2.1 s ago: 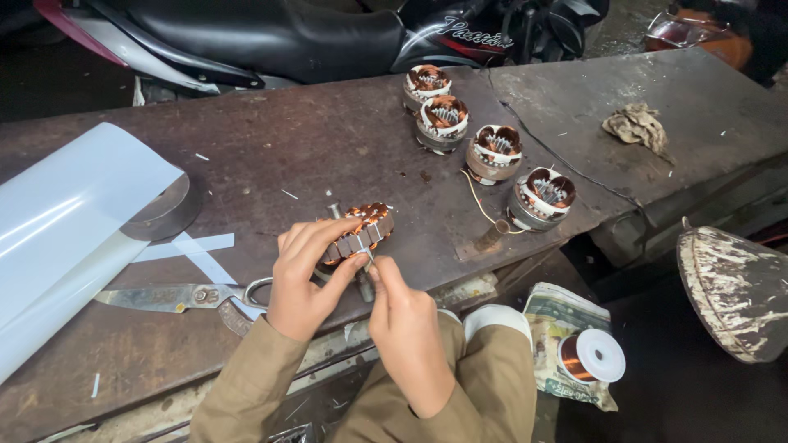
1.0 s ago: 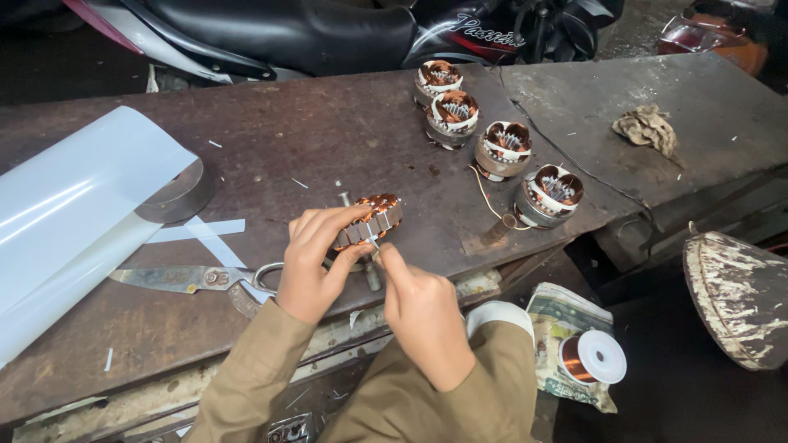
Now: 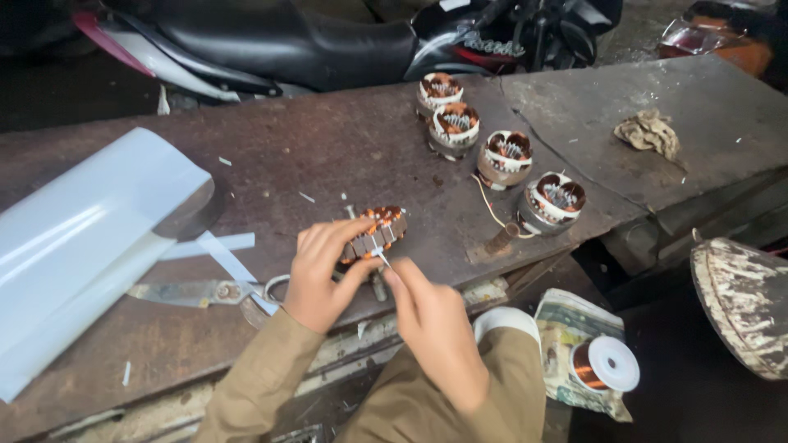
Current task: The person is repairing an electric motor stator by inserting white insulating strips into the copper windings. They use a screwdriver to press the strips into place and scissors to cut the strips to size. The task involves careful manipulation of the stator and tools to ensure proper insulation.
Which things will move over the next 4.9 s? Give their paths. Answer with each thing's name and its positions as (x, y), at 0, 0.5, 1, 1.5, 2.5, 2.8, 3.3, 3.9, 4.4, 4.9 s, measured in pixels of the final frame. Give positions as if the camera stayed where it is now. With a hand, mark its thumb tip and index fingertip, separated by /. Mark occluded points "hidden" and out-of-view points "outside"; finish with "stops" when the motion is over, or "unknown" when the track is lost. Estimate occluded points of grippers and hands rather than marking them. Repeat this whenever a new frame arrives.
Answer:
copper-wound stator with metal shaft: (371, 236) (367, 242) (369, 242) (360, 245) (357, 242) (357, 241) (352, 247) stops
blue-handled screwdriver: (387, 262) (408, 269) (430, 276) (400, 309) (433, 214) (448, 221) (390, 131) (359, 148) (343, 154) (343, 159)
left hand: (379, 262)/(366, 223) (373, 263)/(362, 229) (373, 270)/(364, 231) (362, 267)/(360, 230) (360, 278)/(346, 226) (372, 223)/(381, 178) (358, 227)/(378, 216) (364, 228)/(360, 215) stops
right hand: (390, 280)/(391, 272) (373, 270)/(375, 224) (385, 254)/(398, 216) (379, 262)/(396, 245) (437, 222)/(435, 203) (441, 237)/(427, 203) (375, 107)/(379, 94) (375, 78)/(354, 111) (343, 82)/(327, 116) (337, 84)/(325, 119)

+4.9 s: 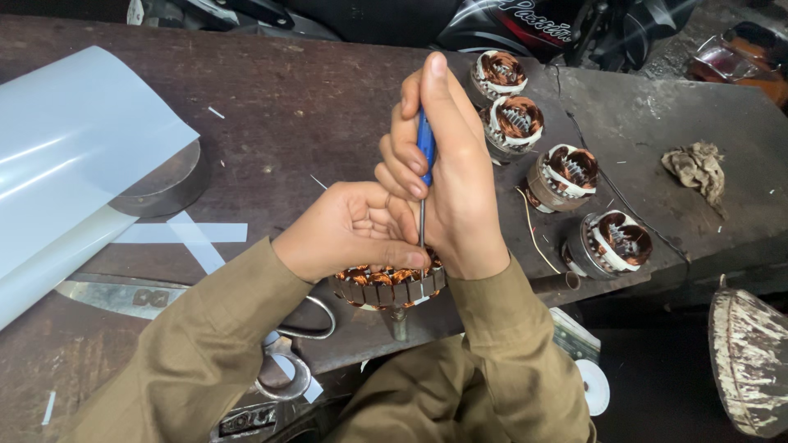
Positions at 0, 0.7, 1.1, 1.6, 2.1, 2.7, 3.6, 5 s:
blue-handled screwdriver: (425, 176) (543, 261) (530, 258) (528, 248) (518, 233) (508, 230) (511, 228) (558, 240)
left hand: (413, 260)/(409, 240) (433, 258)/(457, 255) (425, 249)/(447, 247) (431, 241)/(447, 241) (431, 244)/(450, 240) (427, 245)/(447, 240) (427, 246)/(447, 241) (426, 260)/(446, 254)
right hand: (448, 59)/(412, 109) (679, 253)/(611, 235) (582, 248)/(589, 223) (582, 241)/(572, 220) (573, 217)/(560, 201) (563, 210)/(553, 195) (549, 210)/(553, 191) (540, 232)/(545, 224)

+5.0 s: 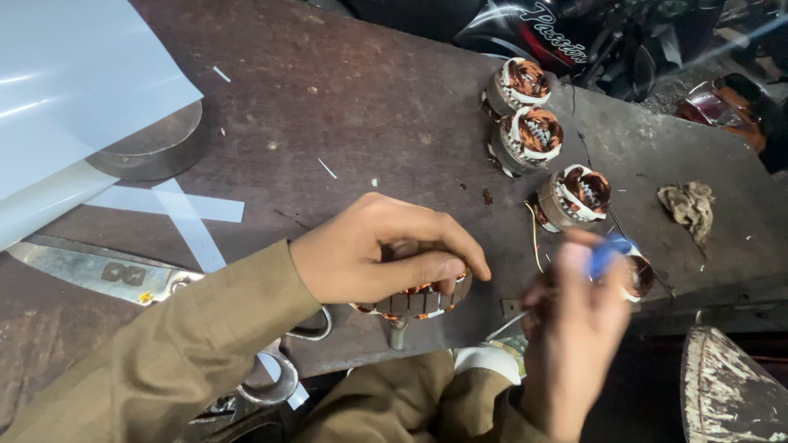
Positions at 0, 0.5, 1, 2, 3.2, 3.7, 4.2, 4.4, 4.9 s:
copper-wound stator with metal shaft: (409, 294) (435, 268) (431, 270) (415, 280) (429, 278) (418, 268) stops
blue-handled screwdriver: (589, 268) (493, 316) stops
left hand: (451, 273)/(473, 270) (437, 329)/(450, 274) (444, 328)/(445, 284) (432, 327)/(419, 280) (445, 323)/(448, 277) (447, 309)/(434, 268) (445, 306)/(433, 269) (443, 309)/(431, 273) (431, 325)/(443, 288)
right hand: (565, 256)/(569, 248) (477, 304)/(501, 236) (440, 305)/(449, 261) (430, 344)/(439, 264) (421, 325)/(449, 266) (424, 316)/(437, 264) (428, 317)/(436, 265) (428, 317)/(436, 265) (409, 341)/(438, 263)

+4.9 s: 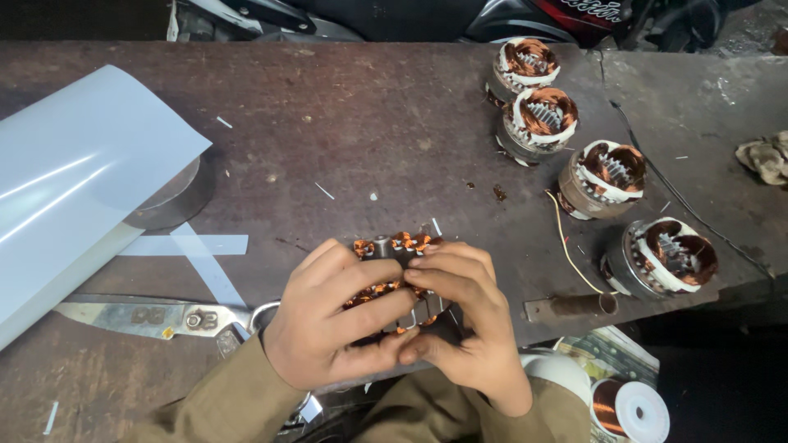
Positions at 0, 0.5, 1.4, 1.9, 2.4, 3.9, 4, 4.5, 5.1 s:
copper-wound stator with metal shaft: (390, 285) (406, 285) (413, 292) (414, 287) (405, 292) (401, 287) (401, 287) (403, 287) (398, 276)
blue-handled screwdriver: (453, 317) (453, 317) (504, 257) (657, 396) (554, 396) (566, 359) (558, 353) (514, 406) (523, 277)
left hand: (410, 339)/(405, 301) (413, 332)/(405, 290) (394, 343)/(413, 295) (400, 336)/(419, 285) (419, 351)/(422, 290) (417, 333)/(418, 287) (419, 332)/(420, 286) (418, 330)/(417, 286) (303, 302)/(314, 268)
right hand: (395, 357)/(416, 275) (472, 264)/(479, 242) (496, 269)/(510, 250) (646, 378)/(711, 370) (533, 387)/(627, 382) (565, 357)/(622, 359) (557, 356)/(615, 358) (506, 410)/(550, 421) (509, 264)/(521, 234)

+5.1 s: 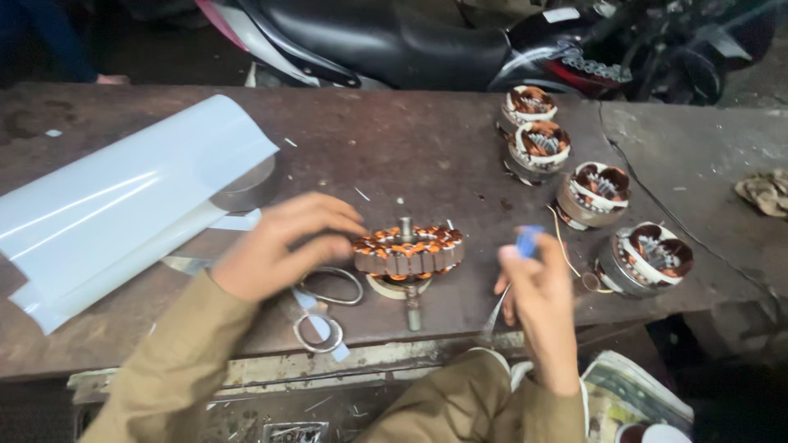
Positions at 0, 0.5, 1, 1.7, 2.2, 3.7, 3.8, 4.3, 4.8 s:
blue-handled screwdriver: (517, 265) (475, 256) stops
large metal scissors: (277, 283) (277, 283) (255, 287) (312, 338) (253, 372) (247, 257) (241, 269) (242, 278) (242, 278)
long white insulating strip: (234, 223) (294, 234) (266, 239) (221, 248) (259, 267) (271, 275) stops
small white insulation piece: hidden hidden hidden hidden hidden (240, 307) (241, 308) (311, 363) (370, 382)
left hand: (341, 259)/(351, 234) (289, 234)/(304, 224) (103, 232)/(99, 212) (188, 298)/(179, 278) (197, 318)/(190, 297) (228, 312)/(233, 297) (231, 314)/(236, 299) (294, 368)/(308, 347) (349, 387)/(356, 370)
right hand: (504, 251)/(515, 230) (410, 315)/(421, 312) (329, 347)/(305, 298) (352, 400)/(369, 377) outside/(282, 441) (288, 311)/(304, 279) (282, 315)/(290, 285) (323, 364)/(321, 349) (375, 386)/(371, 374)

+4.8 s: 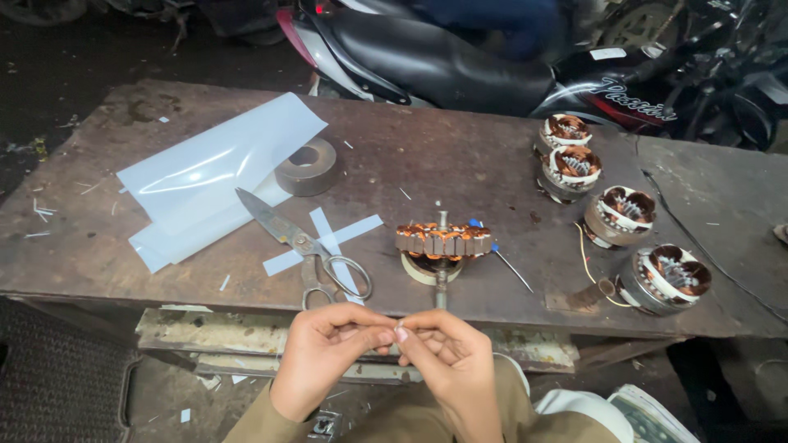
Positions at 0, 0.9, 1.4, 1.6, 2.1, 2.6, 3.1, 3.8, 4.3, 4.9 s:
small white insulation piece: (398, 332) (407, 322) (419, 326) (418, 309) (430, 324) (423, 332) (445, 307) (473, 276) (466, 254) (462, 256)
left hand: (381, 333)/(387, 323) (393, 328)/(396, 316) (401, 328)/(407, 294) (404, 322)/(405, 285) (417, 330)/(422, 312) (408, 337)/(412, 326) (407, 324)/(406, 315) (454, 269)/(447, 233) (449, 258)/(453, 223) (449, 259)/(454, 222)
right hand: (402, 335)/(399, 326) (410, 337)/(409, 322) (428, 330)/(422, 308) (429, 333)/(434, 305) (441, 327)/(441, 306) (432, 334)/(428, 318) (426, 334)/(427, 312) (483, 283)/(487, 274) (478, 266)/(480, 257) (477, 277)/(474, 259)

